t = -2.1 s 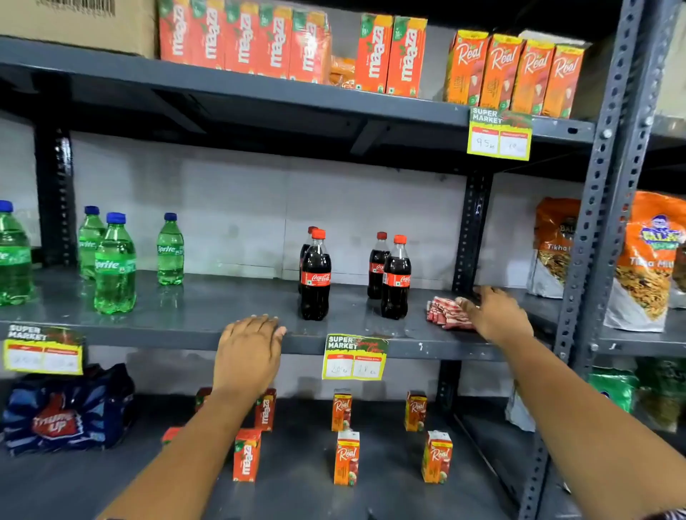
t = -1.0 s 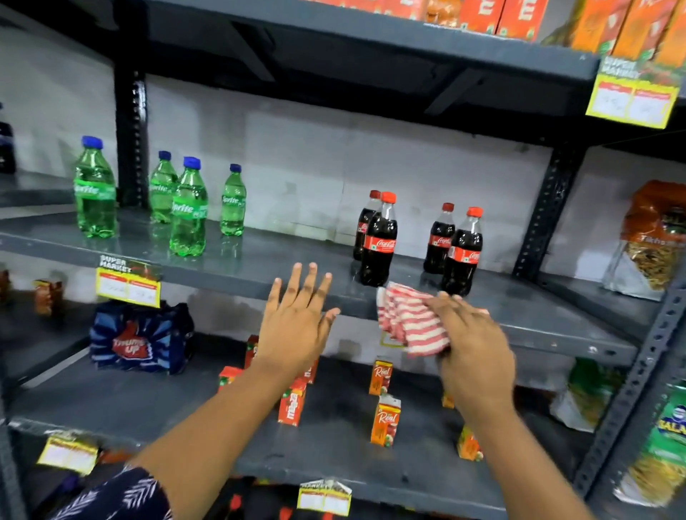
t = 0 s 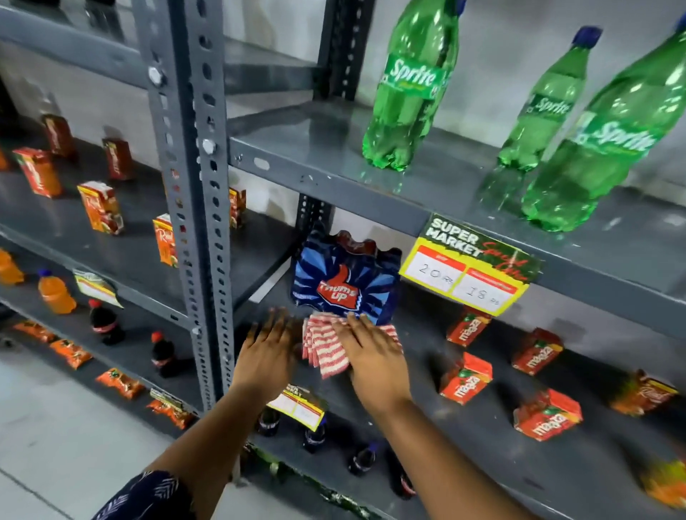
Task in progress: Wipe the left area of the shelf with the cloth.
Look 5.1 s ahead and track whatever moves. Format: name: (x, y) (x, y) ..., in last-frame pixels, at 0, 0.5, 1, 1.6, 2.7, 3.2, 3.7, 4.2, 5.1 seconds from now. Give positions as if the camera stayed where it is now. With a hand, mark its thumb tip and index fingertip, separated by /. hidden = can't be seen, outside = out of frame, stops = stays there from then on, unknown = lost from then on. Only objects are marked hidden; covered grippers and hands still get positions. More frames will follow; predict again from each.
red and white striped cloth: (338, 343) (344, 346) (367, 401) (394, 428) (373, 382) (463, 436) (494, 466) (573, 482) (606, 471)
left hand: (298, 343)/(291, 311) (304, 352)/(302, 329) (339, 380)/(332, 358) (348, 389)/(343, 355) (351, 381)/(340, 347) (409, 412)/(392, 367) (434, 436)/(406, 402) (503, 467)/(456, 427) (540, 487)/(501, 434)
right hand: (356, 359)/(340, 333) (316, 360)/(338, 329) (368, 431)/(358, 405) (399, 454)/(382, 415) (341, 428)/(343, 399) (488, 490)/(469, 440) outside/(481, 476) (591, 511)/(562, 456) (605, 503)/(596, 454)

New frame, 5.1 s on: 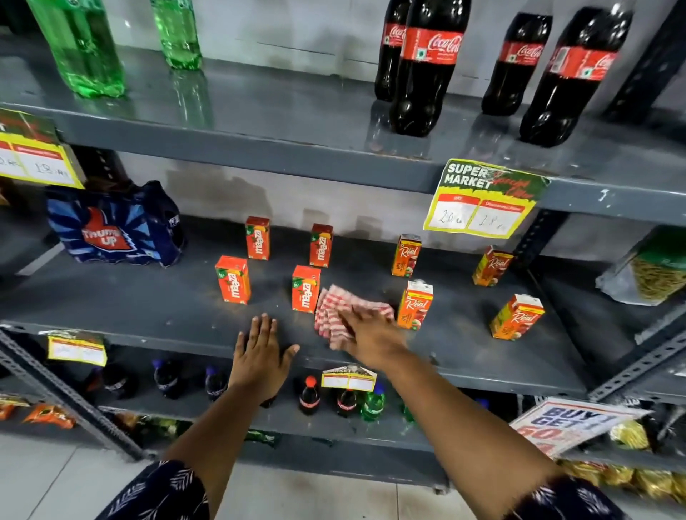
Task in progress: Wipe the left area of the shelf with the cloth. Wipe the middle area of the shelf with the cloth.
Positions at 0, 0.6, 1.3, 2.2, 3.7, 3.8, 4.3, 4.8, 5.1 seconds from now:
red and white striped cloth: (345, 315) (374, 372) (425, 361) (449, 329) (590, 344) (580, 326) (547, 324) (532, 319) (522, 300)
left hand: (294, 343)/(270, 315) (305, 352)/(283, 323) (376, 368)/(362, 326) (378, 355)/(359, 319) (407, 364)/(387, 335) (407, 365)/(388, 335) (408, 359)/(385, 342) (395, 326)/(373, 315) (395, 329)/(371, 311)
right hand: (339, 337)/(343, 306) (406, 382)/(373, 361) (414, 375)/(411, 339) (463, 341)/(446, 321) (601, 339)/(597, 334) (588, 325)/(588, 321) (571, 317)/(571, 312) (535, 318)/(531, 298) (520, 315)/(529, 290)

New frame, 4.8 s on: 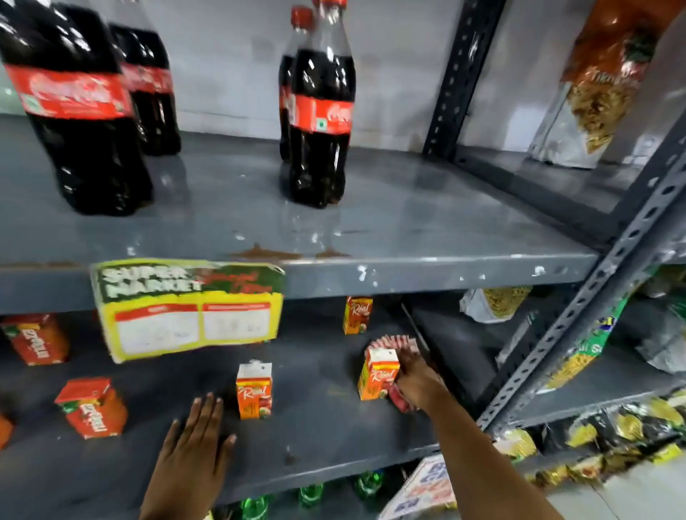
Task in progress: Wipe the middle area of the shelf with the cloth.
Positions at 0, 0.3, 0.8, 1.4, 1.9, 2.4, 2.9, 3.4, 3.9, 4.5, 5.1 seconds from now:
red and white striped cloth: (399, 367) (392, 342) (393, 329) (415, 372) (426, 422) (420, 510) (313, 384) (317, 364) (321, 349) (312, 364) (314, 422)
left hand: (233, 427)/(216, 409) (233, 432)/(211, 406) (234, 431)/(216, 397) (234, 434)/(212, 398) (231, 439)/(197, 436) (227, 460)/(208, 408) (209, 442)/(194, 440) unknown
right hand: (400, 367)/(396, 342) (392, 360)/(398, 329) (372, 325)/(375, 304) (392, 369)/(393, 342) (415, 474)/(402, 424) outside/(410, 509) (324, 385)/(310, 368) unknown

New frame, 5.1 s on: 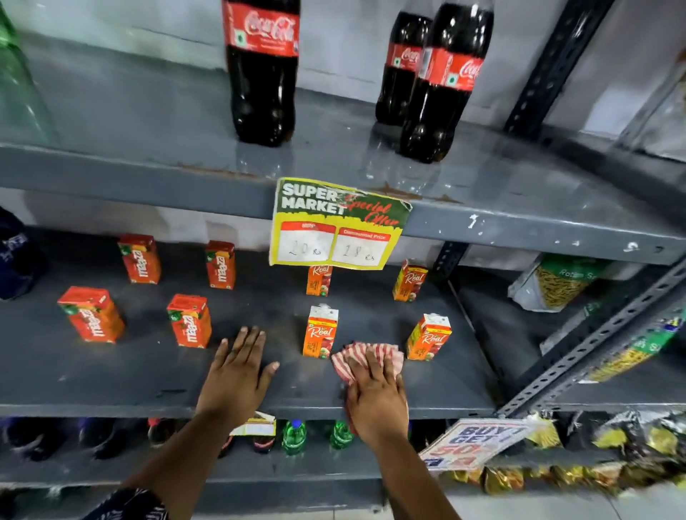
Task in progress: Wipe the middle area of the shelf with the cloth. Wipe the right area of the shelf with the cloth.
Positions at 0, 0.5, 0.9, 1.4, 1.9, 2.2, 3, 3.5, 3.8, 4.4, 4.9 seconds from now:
red and white striped cloth: (368, 367) (368, 433) (273, 422) (247, 306) (261, 299) (263, 299) (258, 345) (245, 418) (225, 487) (286, 413) (256, 457)
left hand: (274, 360)/(258, 338) (245, 394)/(233, 375) (193, 395)/(188, 358) (139, 354)/(132, 325) (161, 345)/(162, 320) (159, 343)/(161, 316) (162, 350)/(165, 319) (145, 385)/(143, 359) (148, 395)/(137, 362) (103, 419)/(83, 383) (152, 418)/(144, 367)
right hand: (353, 381)/(353, 356) (372, 464)/(355, 427) (289, 430)/(261, 401) (255, 319)/(240, 285) (241, 285)/(255, 271) (245, 283)/(259, 267) (239, 335)/(254, 308) (250, 413)/(232, 375) (233, 461)/(206, 434) (277, 394)/(291, 393) (272, 425)/(243, 401)

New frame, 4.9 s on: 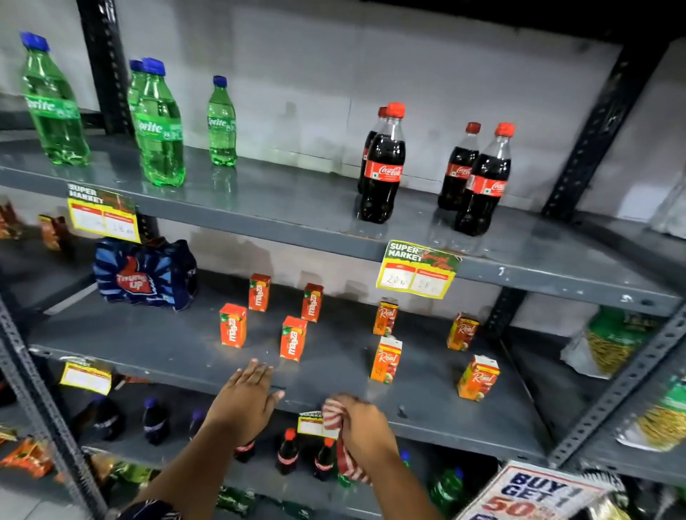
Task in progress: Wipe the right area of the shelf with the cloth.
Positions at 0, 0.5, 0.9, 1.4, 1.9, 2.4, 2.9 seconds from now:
red and white striped cloth: (341, 435) (339, 413) (284, 403) (248, 309) (258, 326) (276, 319) (270, 333)
left hand: (280, 388)/(269, 360) (256, 402)/(247, 370) (223, 375)/(216, 353) (184, 335)/(192, 320) (195, 337)/(202, 321) (195, 333)/(204, 326) (194, 336)/(203, 321)
right hand: (354, 413)/(333, 393) (342, 420)/(320, 389) (281, 391)/(281, 366) (257, 298)/(262, 293) (260, 316)/(262, 312) (258, 337)/(272, 303) (252, 339)/(265, 316)

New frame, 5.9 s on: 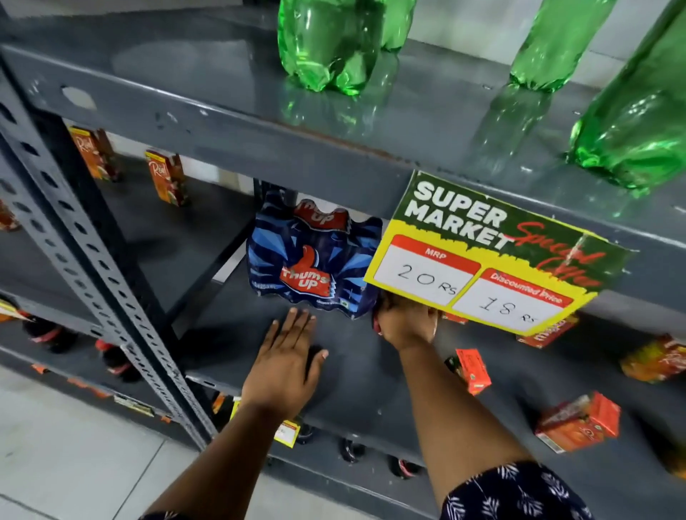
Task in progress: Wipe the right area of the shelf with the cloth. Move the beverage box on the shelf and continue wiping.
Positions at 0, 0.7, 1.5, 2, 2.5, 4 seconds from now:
red and white striped cloth: (402, 316) (391, 367) (459, 493) (483, 519) (348, 401) outside
left hand: (323, 349)/(311, 315) (326, 354)/(311, 317) (352, 407)/(323, 354) (357, 403)/(336, 365) (288, 409)/(262, 362) outside
right hand: (384, 301)/(393, 292) (368, 370)/(378, 338) outside/(430, 462) (480, 490)/(476, 480) (365, 421)/(352, 357) outside

